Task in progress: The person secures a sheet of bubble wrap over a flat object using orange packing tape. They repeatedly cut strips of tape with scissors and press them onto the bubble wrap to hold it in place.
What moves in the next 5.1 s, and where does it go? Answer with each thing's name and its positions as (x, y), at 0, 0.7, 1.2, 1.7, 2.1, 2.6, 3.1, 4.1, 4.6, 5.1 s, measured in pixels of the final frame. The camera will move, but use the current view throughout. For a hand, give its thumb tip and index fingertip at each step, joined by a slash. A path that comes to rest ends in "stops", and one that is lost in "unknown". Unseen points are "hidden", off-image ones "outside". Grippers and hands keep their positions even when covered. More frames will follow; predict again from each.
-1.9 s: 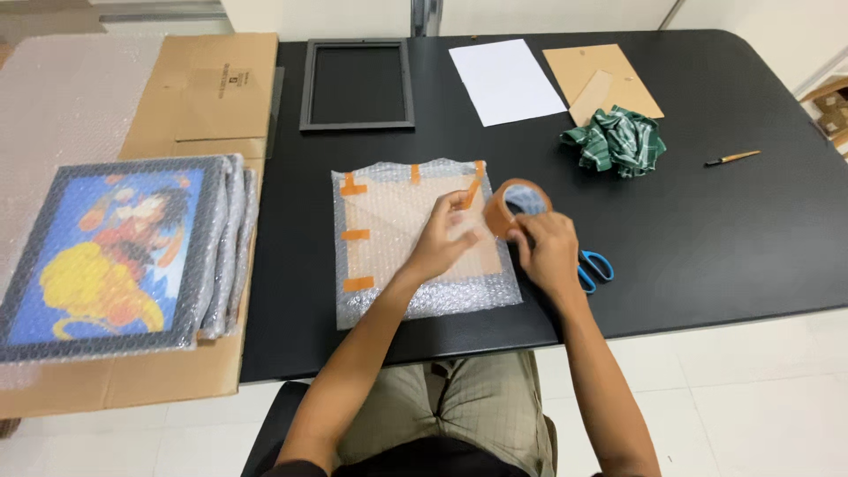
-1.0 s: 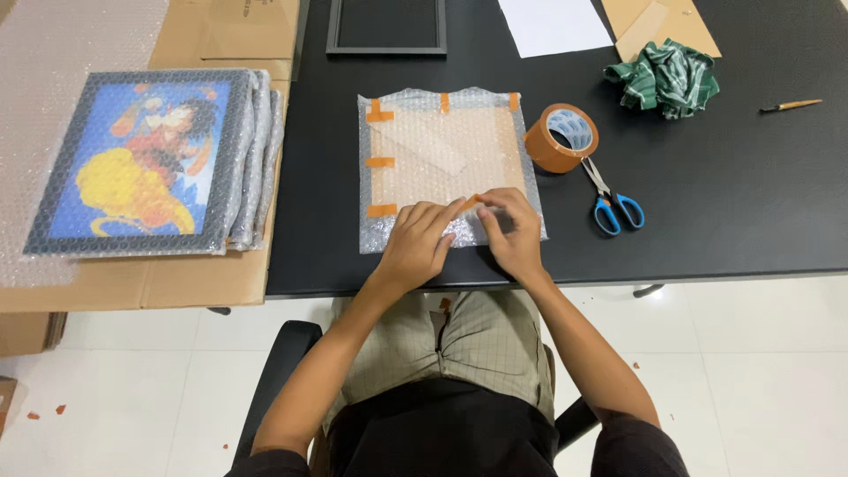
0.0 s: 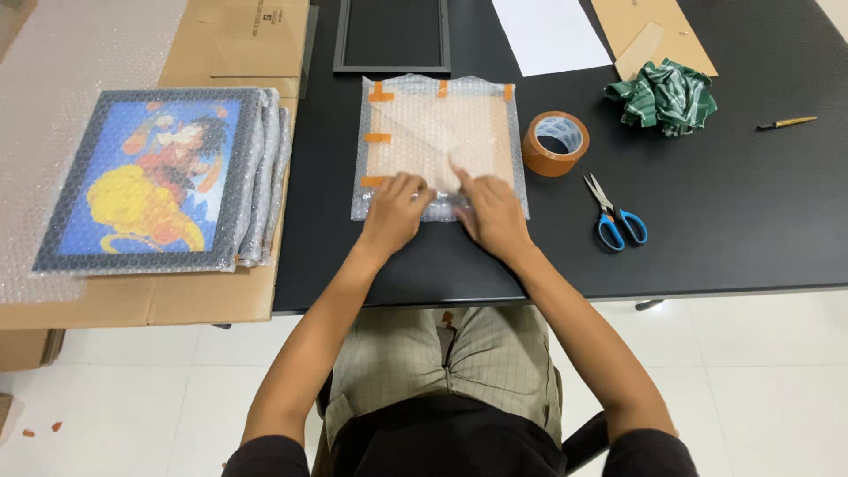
orange packing tape roll: (555, 143) (555, 143) (555, 143) (555, 143) (555, 143) (555, 143) (555, 143) (555, 143) (559, 150) (555, 170)
orange tape strip: (452, 163) (442, 172) (460, 145) (448, 183) (443, 193) stops
left hand: (430, 200)/(430, 197) (438, 211)/(433, 209) (441, 202)/(437, 196) (437, 192)/(436, 198) (434, 190)/(433, 198) (433, 189)/(438, 192) (435, 197)/(439, 190) (442, 204)/(444, 184) (512, 166)/(514, 129) (565, 162)/(570, 131)
right hand: (453, 207)/(455, 167) (453, 215)/(451, 180) (452, 202)/(471, 148) (448, 194)/(447, 183) (443, 202)/(444, 190) (443, 198)/(447, 185) (451, 184)/(452, 182) (458, 209)/(456, 203) (544, 170)/(557, 163) (550, 194)/(556, 181)

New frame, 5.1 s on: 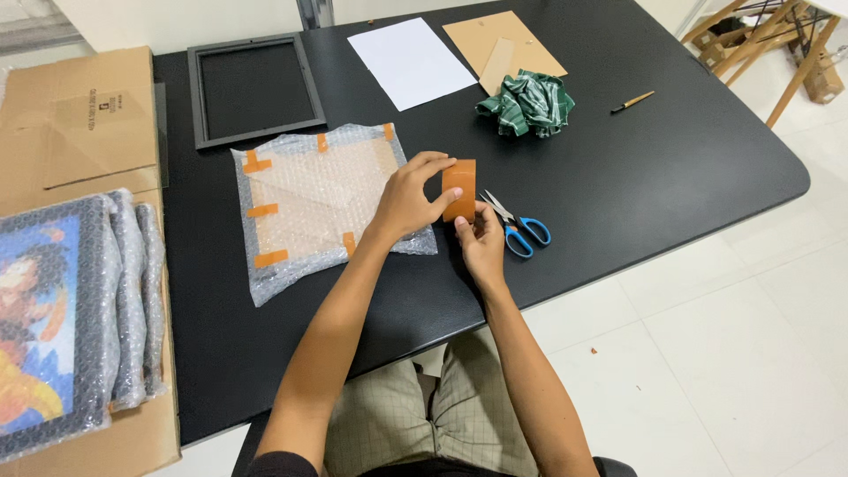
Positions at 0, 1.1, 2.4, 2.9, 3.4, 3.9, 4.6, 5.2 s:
orange packing tape roll: (458, 191) (462, 198) (471, 199) (471, 201) (469, 201) (473, 201) (456, 200) (470, 171)
blue-handled scissors: (514, 224) (514, 224) (542, 211) (516, 193) (510, 194) (510, 195) (528, 216) (528, 216)
orange tape strip: hidden hidden hidden hidden hidden hidden (444, 174) (421, 178)
left hand: (461, 190)/(457, 159) (462, 181)/(463, 183) (471, 196)/(470, 177) (466, 205)/(469, 182) (464, 205)/(467, 184) (466, 207)/(468, 179) (445, 210)/(437, 171) (405, 213)/(415, 177)
right hand: (459, 218)/(461, 204) (474, 185)/(474, 184) (555, 233)/(560, 217) (540, 216)/(535, 188) (528, 215)/(521, 187) (531, 216)/(529, 186) (470, 223)/(479, 199) (436, 173)/(436, 160)

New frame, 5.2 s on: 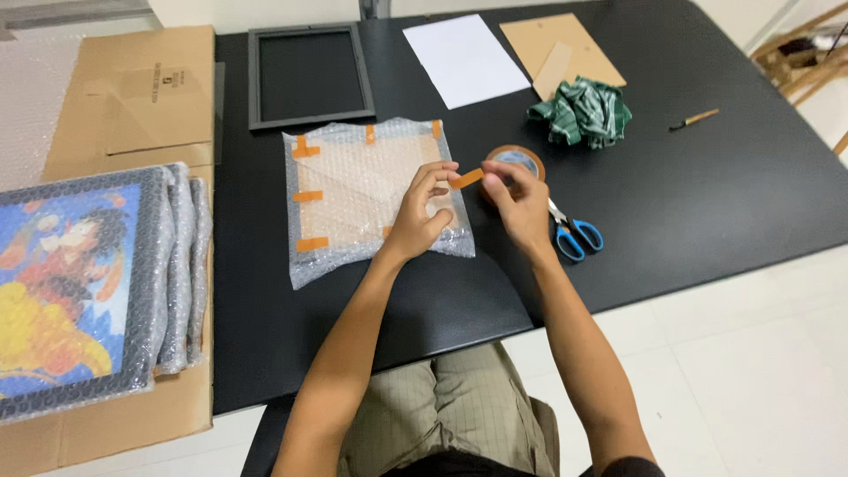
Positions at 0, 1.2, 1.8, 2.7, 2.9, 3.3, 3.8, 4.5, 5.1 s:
orange packing tape roll: (514, 172) (514, 172) (514, 172) (514, 172) (514, 172) (514, 172) (514, 180) (514, 219) (526, 223)
orange tape strip: (466, 179) (477, 192) (473, 237) (461, 226) (463, 235) (458, 235) (461, 237) hidden hidden
left hand: (446, 212)/(461, 178) (453, 245)/(449, 247) (453, 239)/(445, 244) (449, 240)/(454, 228) (450, 241)/(457, 233) (453, 242)/(457, 231) (466, 236)/(458, 214) (509, 232)/(511, 228) (521, 237)/(529, 211)
right hand: (483, 175)/(483, 162) (468, 249)/(487, 196) (475, 232)/(474, 233) (465, 237)/(466, 225) (467, 238)/(465, 216) (466, 250)/(465, 247) (502, 208)/(504, 194) (508, 251)/(511, 240) (534, 231)/(536, 223)

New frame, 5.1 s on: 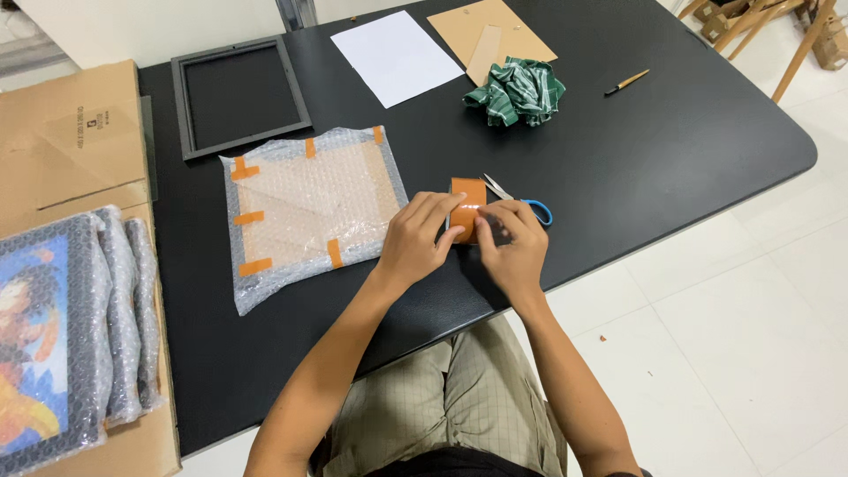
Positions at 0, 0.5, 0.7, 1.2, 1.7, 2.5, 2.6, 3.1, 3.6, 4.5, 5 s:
orange packing tape roll: (466, 209) (469, 210) (469, 207) (469, 206) (468, 205) (461, 219) (457, 220) (457, 225) (458, 224) (454, 223) (444, 217)
blue-handled scissors: (518, 203) (518, 203) (518, 203) (518, 203) (518, 203) (518, 208) (517, 208) (535, 208) (501, 219) (524, 212) (484, 240)
orange tape strip: hidden hidden hidden hidden hidden hidden hidden hidden hidden (457, 190) (434, 177)
left hand: (465, 224)/(467, 197) (471, 210)/(471, 206) (477, 203)/(467, 208) (472, 202)/(461, 204) (470, 202)/(466, 203) (461, 196)/(456, 203) (455, 195)/(453, 202) (461, 224)/(454, 204) (460, 234)/(455, 205) (458, 234)/(448, 189) (444, 217)/(422, 181)
right hand: (478, 216)/(479, 208) (483, 212)/(486, 219) (483, 213)/(485, 217) (476, 207)/(481, 210) (477, 202)/(481, 207) (518, 232)/(528, 222) (523, 231)/(530, 215) (548, 236)/(544, 205) (522, 238)/(515, 204) (537, 228)/(543, 205) (473, 230)/(472, 213)

